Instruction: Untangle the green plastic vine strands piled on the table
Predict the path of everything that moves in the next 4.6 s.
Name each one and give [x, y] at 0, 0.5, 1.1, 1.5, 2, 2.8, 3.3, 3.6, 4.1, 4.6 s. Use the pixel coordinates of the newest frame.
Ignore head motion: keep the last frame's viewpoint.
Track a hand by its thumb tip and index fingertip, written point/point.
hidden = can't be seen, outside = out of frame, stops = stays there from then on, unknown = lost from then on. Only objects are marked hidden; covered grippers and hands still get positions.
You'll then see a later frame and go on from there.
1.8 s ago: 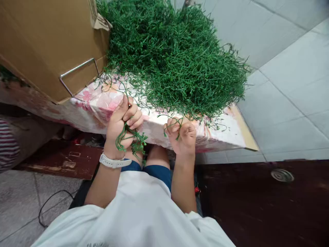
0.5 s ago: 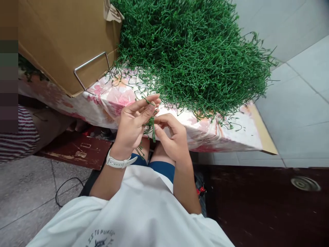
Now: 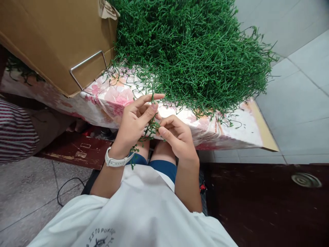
tangled green plastic vine strand: [151, 126] [149, 136] [155, 145] [156, 147] [150, 139] [142, 134] [167, 91] [170, 93] [169, 108] [175, 116]
small green plastic sprig: hidden hidden [170, 131] [175, 129] [195, 133] [209, 89] hidden hidden hidden hidden
left hand: [163, 103]/[164, 98] [162, 105]/[162, 109] [152, 100]/[160, 93] [154, 100]/[161, 96] [142, 98]/[147, 88] [143, 100]/[144, 96] [180, 83]/[178, 89] [182, 86]/[177, 89] [172, 106]/[179, 106] [172, 111]/[180, 112]
right hand: [159, 128]/[161, 130] [154, 136]/[156, 138] [178, 128]/[176, 136] [182, 122]/[177, 132] [206, 116]/[196, 126] [197, 90]/[206, 92] [179, 86]/[181, 90] [186, 85]/[183, 92] [195, 89]/[195, 95] [214, 82]/[208, 91]

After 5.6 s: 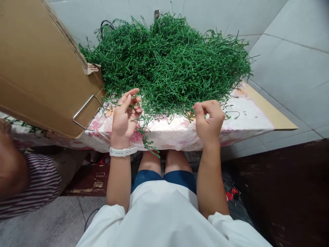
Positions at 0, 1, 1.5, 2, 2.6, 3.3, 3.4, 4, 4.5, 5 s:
tangled green plastic vine strand: [142, 126] [158, 138] [159, 137] [160, 143] [172, 139] [164, 145] [165, 144] [125, 147] [128, 142] [140, 144]
small green plastic sprig: hidden hidden hidden hidden hidden hidden hidden [225, 117] [197, 119] [193, 119]
left hand: [132, 92]/[137, 91] [145, 121]/[148, 122] [129, 116]/[145, 121] [140, 123]/[145, 134] [182, 148]/[172, 130] [166, 136]/[161, 149] [166, 137]/[162, 149] [116, 128]/[118, 142] [124, 127]/[123, 140] [140, 125]/[140, 139]
right hand: [194, 104]/[191, 110] [173, 121]/[174, 125] [170, 123]/[174, 127] [188, 125]/[194, 127] [181, 122]/[179, 126] [182, 123]/[176, 128] [184, 122]/[177, 128] [225, 111]/[224, 110] [193, 107]/[196, 103] [184, 112]/[183, 111]

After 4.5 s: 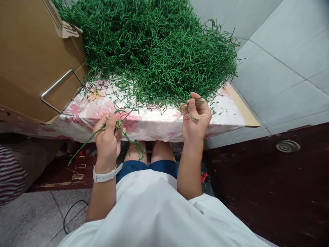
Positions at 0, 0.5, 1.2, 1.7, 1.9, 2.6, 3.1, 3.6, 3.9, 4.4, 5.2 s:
tangled green plastic vine strand: [119, 130] [132, 134] [139, 133] [127, 131] [128, 120] [134, 119] [147, 135] [151, 140] [150, 140] [160, 143] [154, 140]
left hand: [115, 112]/[112, 129] [135, 112]/[132, 128] [146, 118]/[145, 125] [134, 108]/[135, 111] [148, 108]/[138, 96] [144, 106]/[141, 100] [158, 127]/[158, 118] [158, 130]/[163, 115] [161, 129]/[158, 129] [175, 137]/[166, 144] [169, 129]/[175, 135]
right hand: [190, 98]/[193, 95] [180, 103]/[179, 102] [156, 119]/[157, 122] [167, 114]/[167, 117] [168, 114]/[168, 117] [164, 115]/[165, 119] [163, 120]/[161, 124] [164, 121]/[163, 126] [166, 122]/[164, 126] [172, 126]/[178, 124] [229, 110]/[232, 111]

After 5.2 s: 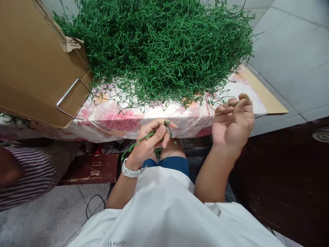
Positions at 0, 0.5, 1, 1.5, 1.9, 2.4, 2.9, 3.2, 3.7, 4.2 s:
tangled green plastic vine strand: [153, 137] [165, 133] [166, 135] [165, 131] [149, 134] [143, 124] [134, 121] [116, 117] [100, 117] [107, 119]
large pile of green plastic vines: [167, 48] [167, 48] [167, 48] [167, 48] [167, 48] [167, 48] [167, 48] [167, 48] [177, 39] [172, 33]
left hand: [167, 125]/[175, 131] [174, 123]/[179, 126] [179, 125]/[180, 126] [177, 125]/[176, 126] [162, 121]/[160, 122] [156, 90]/[152, 81] [141, 90]/[142, 91] [116, 88]/[121, 90] [85, 85]/[94, 97] [96, 92]/[104, 102]
right hand: [239, 99]/[242, 100] [237, 95]/[234, 93] [176, 128]/[177, 123] [176, 135]/[182, 133] [190, 148]/[187, 155] [186, 107]/[182, 110] [172, 106]/[171, 102] [142, 113]/[137, 99] [150, 88]/[144, 82] [149, 80]/[143, 74]

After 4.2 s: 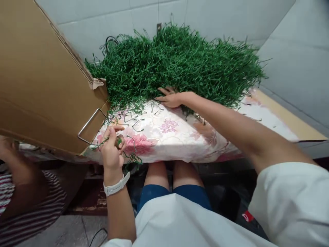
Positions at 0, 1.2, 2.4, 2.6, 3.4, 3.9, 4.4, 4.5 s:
tangled green plastic vine strand: [123, 150] [154, 158] [151, 148] [150, 147] [160, 142] [167, 145] [136, 144] [138, 143]
large pile of green plastic vines: [181, 67] [165, 76] stops
left hand: [116, 125]/[121, 131] [118, 119]/[134, 124] [121, 122]/[130, 115] [115, 123]/[133, 115] [159, 133]/[165, 132] [169, 135]/[169, 134] [135, 129]/[136, 132] [136, 129]/[139, 131]
right hand: [160, 104]/[154, 99] [168, 134]/[168, 144] [157, 153]/[156, 146] [154, 153]/[155, 150] [173, 137]/[174, 134] [183, 115]/[183, 127] [210, 116]/[208, 120] [203, 109]/[199, 108]

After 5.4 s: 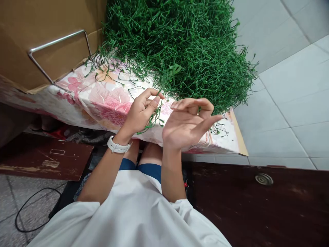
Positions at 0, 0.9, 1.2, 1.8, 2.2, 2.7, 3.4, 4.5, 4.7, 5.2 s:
tangled green plastic vine strand: [156, 110] [150, 104] [150, 108] [150, 104] [158, 105] [148, 96] [150, 106] [148, 102] [148, 102] [149, 104]
short green plastic stem: hidden [171, 137] [187, 140] [203, 126] [204, 109] [206, 99] [207, 88] [224, 131] hidden hidden
left hand: [165, 96]/[162, 100] [167, 96]/[159, 99] [163, 90]/[158, 97] [157, 83]/[156, 97] [177, 110]/[164, 119] [161, 89]/[153, 104] [156, 77]/[166, 97] [150, 72]/[153, 98] [152, 71]/[157, 98] [157, 78]/[160, 98]
right hand: [219, 118]/[192, 100] [201, 129]/[173, 141] [224, 121]/[196, 135] [254, 108]/[220, 116] [251, 94]/[207, 105] [239, 100]/[206, 102] [203, 87]/[203, 87] [232, 128]/[216, 133] [185, 99]/[189, 90] [167, 107]/[178, 93]

